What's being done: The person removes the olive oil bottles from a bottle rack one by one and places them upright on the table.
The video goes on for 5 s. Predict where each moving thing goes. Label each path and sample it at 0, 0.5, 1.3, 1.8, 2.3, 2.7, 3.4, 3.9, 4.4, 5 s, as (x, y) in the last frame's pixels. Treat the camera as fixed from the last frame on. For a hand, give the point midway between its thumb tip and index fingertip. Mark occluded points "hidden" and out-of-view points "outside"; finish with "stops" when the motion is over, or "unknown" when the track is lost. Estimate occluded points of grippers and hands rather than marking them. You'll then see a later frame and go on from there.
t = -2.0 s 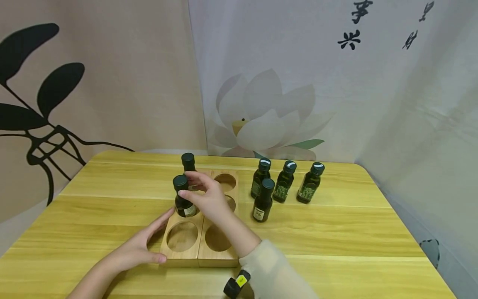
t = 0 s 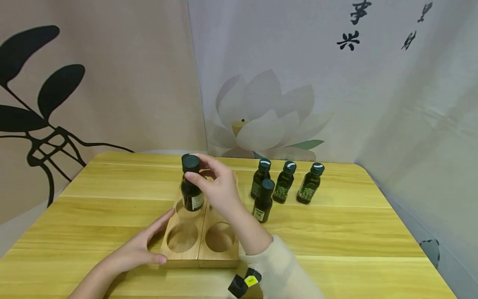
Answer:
dark olive oil bottle with white label: (192, 188) (213, 178) (256, 166) (282, 162) (301, 168) (301, 179) (292, 196) (289, 203) stops
right hand: (184, 165) (207, 154) (255, 142) (284, 139) (302, 146) (301, 160) (292, 179) (289, 185) (288, 189) (295, 179)

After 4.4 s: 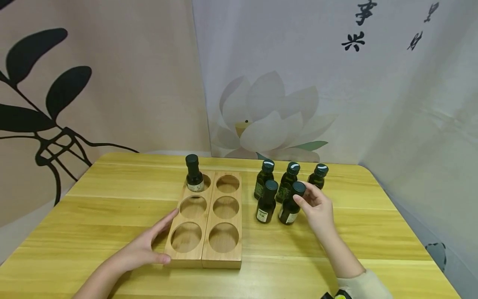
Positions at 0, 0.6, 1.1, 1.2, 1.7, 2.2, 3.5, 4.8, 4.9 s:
dark olive oil bottle with white label: (194, 175) (194, 175) (194, 175) (194, 175) (194, 175) (194, 175) (194, 176) (202, 169) (204, 168)
right hand: (291, 190) (299, 180) (292, 170) (287, 168) (247, 161) (206, 161) (187, 160) (196, 150) (198, 149)

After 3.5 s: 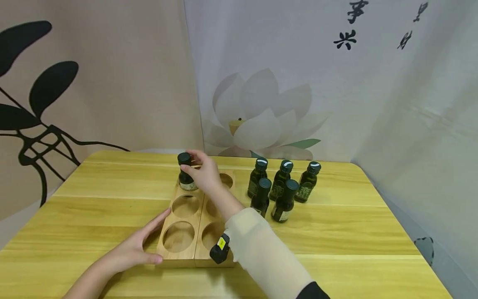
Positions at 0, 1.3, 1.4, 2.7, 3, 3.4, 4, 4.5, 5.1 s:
dark olive oil bottle with white label: (187, 174) (194, 167) (196, 166) (234, 155) (254, 152) (278, 151) (313, 153) (327, 161) (323, 180)
right hand: (179, 158) (188, 149) (190, 147) (233, 130) (255, 128) (283, 126) (321, 129) (336, 138) (330, 160)

